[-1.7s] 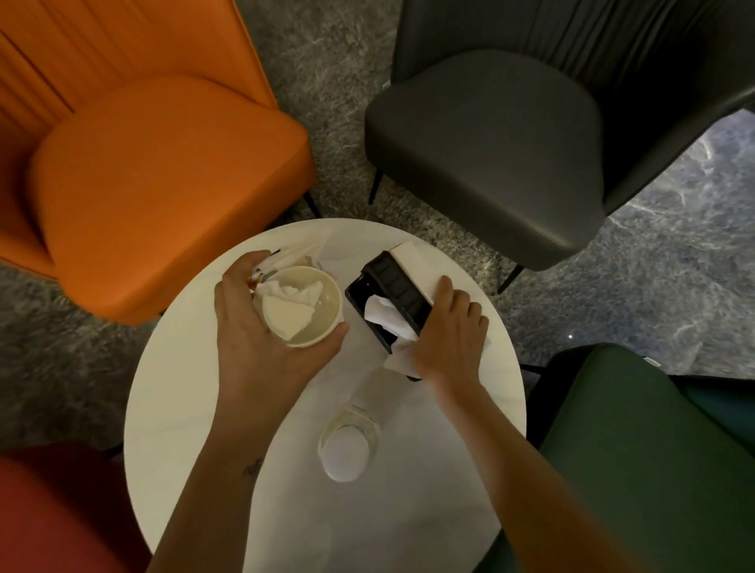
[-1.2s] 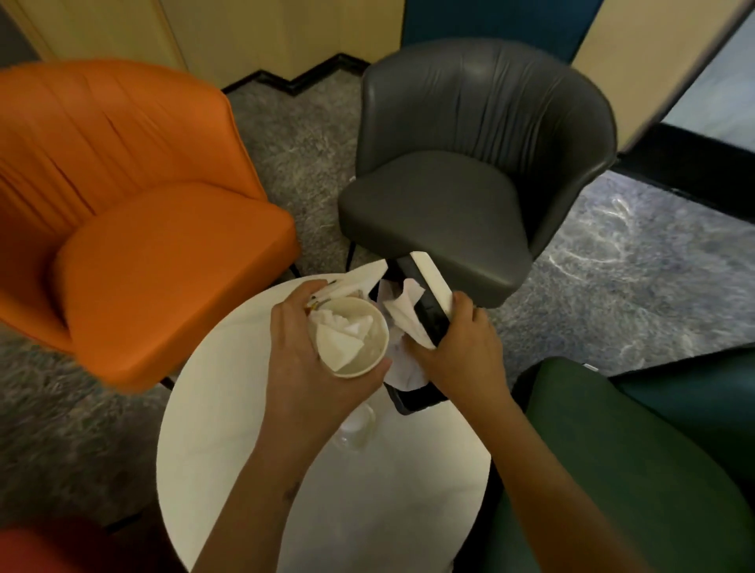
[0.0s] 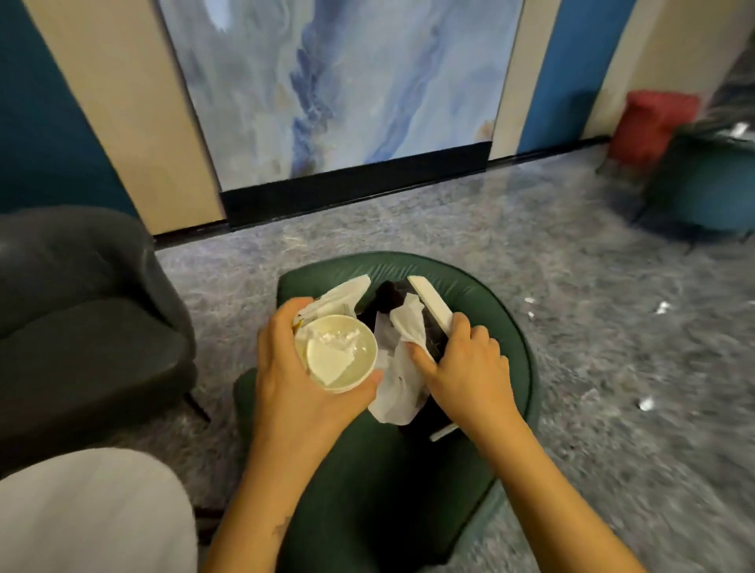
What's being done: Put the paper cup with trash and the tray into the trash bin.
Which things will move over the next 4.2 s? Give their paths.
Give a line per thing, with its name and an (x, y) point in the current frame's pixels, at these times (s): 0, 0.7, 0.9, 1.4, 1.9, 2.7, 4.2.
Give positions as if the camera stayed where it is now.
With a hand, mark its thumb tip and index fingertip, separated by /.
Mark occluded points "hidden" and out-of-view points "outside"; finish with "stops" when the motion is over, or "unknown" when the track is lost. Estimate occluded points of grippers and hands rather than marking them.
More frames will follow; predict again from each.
paper cup with tissues and wrappers: (337, 351) outside outside outside outside outside outside
black plastic tray with white paper and box: (412, 348) outside outside outside outside outside outside
left hand: (382, 380)/(331, 310) outside outside outside outside outside outside
right hand: (407, 334)/(453, 308) outside outside outside outside outside outside

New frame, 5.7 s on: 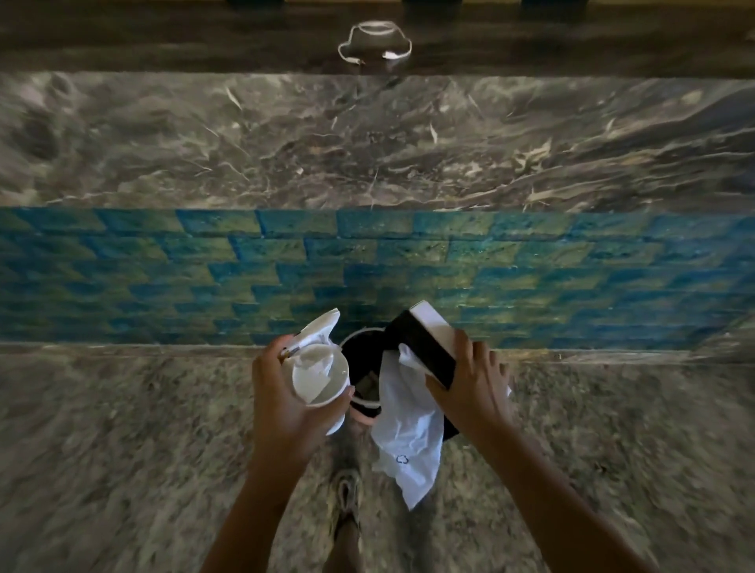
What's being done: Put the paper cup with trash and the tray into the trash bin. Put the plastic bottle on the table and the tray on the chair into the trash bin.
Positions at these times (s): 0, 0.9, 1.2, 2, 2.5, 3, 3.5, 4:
paper cup with tissues and wrappers: (319, 372) (346, 340) (349, 350) (373, 346) (367, 362) (367, 362) hidden hidden
black plastic tray with white paper and box: (416, 378) (383, 339) (378, 346) (374, 344) (371, 342) (371, 342) hidden hidden
left hand: (348, 391)/(297, 338) (360, 335)/(338, 323) (361, 342)/(342, 334) (370, 331)/(359, 327) (351, 344)/(352, 344) (332, 314)/(338, 312) (164, 197)/(156, 187) unknown
right hand: (430, 377)/(460, 336) (385, 346)/(407, 329) (375, 357)/(398, 334) (363, 354)/(376, 334) (377, 353)/(387, 334) (360, 317)/(361, 307) (184, 189)/(178, 175) unknown

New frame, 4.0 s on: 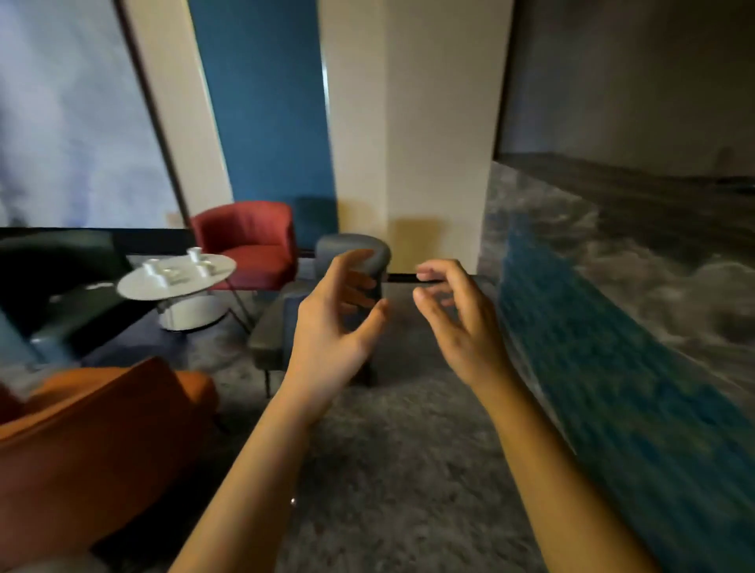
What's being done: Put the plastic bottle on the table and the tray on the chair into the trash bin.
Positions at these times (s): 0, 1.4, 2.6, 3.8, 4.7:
left hand: (387, 300)/(378, 256) outside outside outside outside
right hand: (414, 292)/(413, 274) outside outside outside outside

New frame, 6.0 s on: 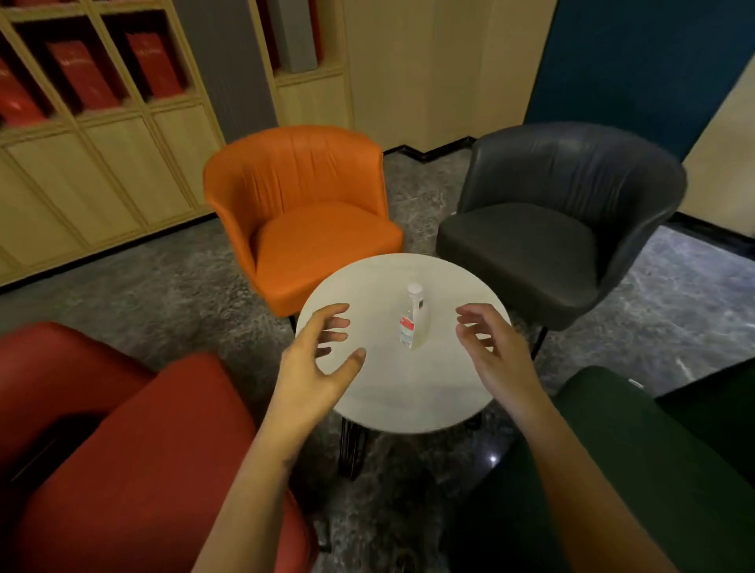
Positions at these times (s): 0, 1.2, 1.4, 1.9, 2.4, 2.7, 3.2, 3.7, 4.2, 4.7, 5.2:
clear plastic bottle with white cap: (412, 318) (410, 305) (383, 275) (148, 269) outside outside outside (38, 464) outside outside hidden
empty black ribbed plastic tray: (53, 447) (53, 447) (53, 447) (53, 447) (53, 447) (53, 447) (53, 447) (34, 452) (28, 452) outside hidden
left hand: (363, 349)/(352, 307) (420, 308)/(409, 287) (393, 270)/(379, 253) (147, 240)/(125, 241) outside outside outside (42, 442)/(15, 451) outside outside unknown
right hand: (455, 322)/(453, 308) (436, 316)/(438, 304) (416, 278)/(417, 264) (229, 241)/(219, 235) (47, 345)/(42, 346) (4, 375)/(1, 373) (6, 400)/(4, 398) (76, 438)/(50, 433) (37, 437)/(13, 439) outside unknown

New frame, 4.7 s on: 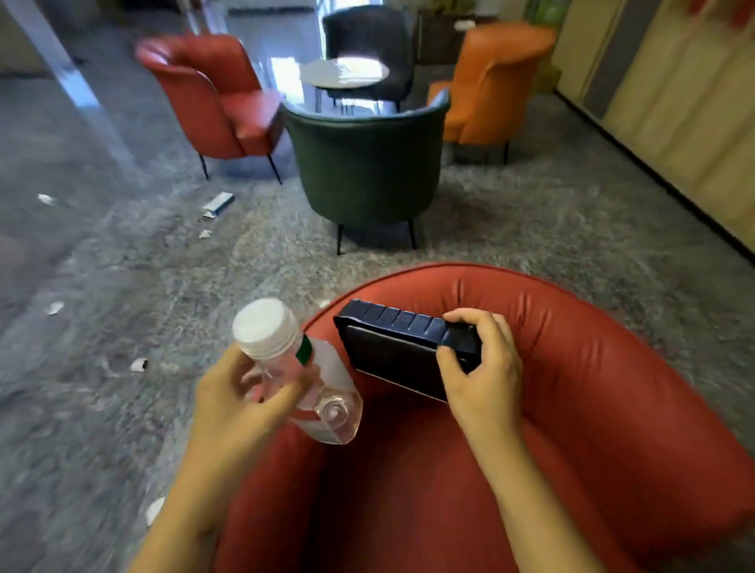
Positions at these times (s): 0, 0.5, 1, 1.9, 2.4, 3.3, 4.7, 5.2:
clear plastic bottle with white cap: (304, 378) hidden hidden hidden hidden hidden outside outside
empty black ribbed plastic tray: (403, 347) outside outside outside outside outside outside outside
right hand: (447, 349)/(444, 320) outside outside outside outside outside outside outside

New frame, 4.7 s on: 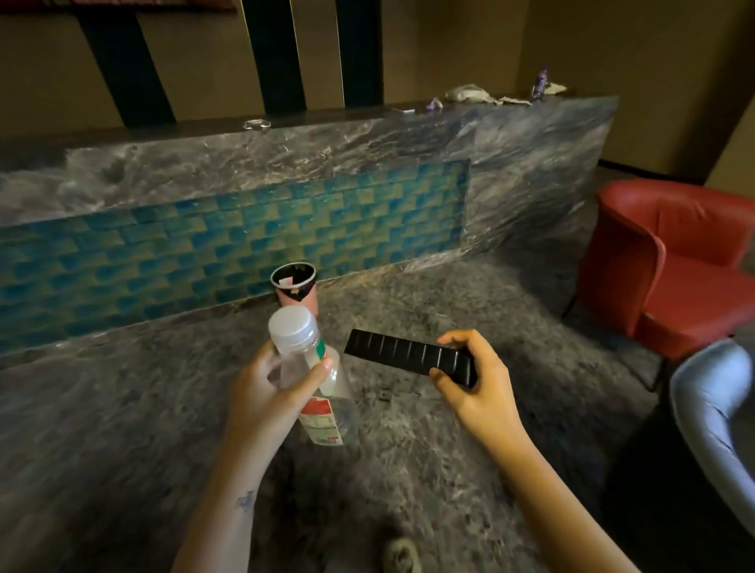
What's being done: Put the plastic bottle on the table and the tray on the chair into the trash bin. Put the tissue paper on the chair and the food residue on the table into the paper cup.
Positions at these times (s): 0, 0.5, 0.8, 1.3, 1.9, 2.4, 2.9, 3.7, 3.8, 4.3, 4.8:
clear plastic bottle with white cap: (315, 380) (259, 195) (249, 177) (269, 196) (280, 250) (270, 225) hidden hidden hidden hidden hidden
empty black ribbed plastic tray: (409, 357) (305, 186) (289, 167) (292, 194) (292, 249) (278, 227) hidden hidden hidden hidden hidden
left hand: (336, 363)/(320, 334) (266, 197)/(258, 194) (255, 178)/(248, 178) (275, 201)/(269, 200) (286, 251)/(280, 252) (266, 221)/(265, 221) (191, 161)/(189, 160) (98, 166)/(90, 164) (94, 170)/(85, 170) (26, 192)/(18, 191) outside
right hand: (430, 373)/(440, 344) (320, 204)/(320, 191) (302, 181)/(300, 171) (297, 203)/(299, 198) (294, 252)/(297, 250) (268, 220)/(267, 221) (194, 160)/(191, 162) (89, 167)/(92, 166) (80, 173)/(83, 171) (14, 202)/(16, 197) outside

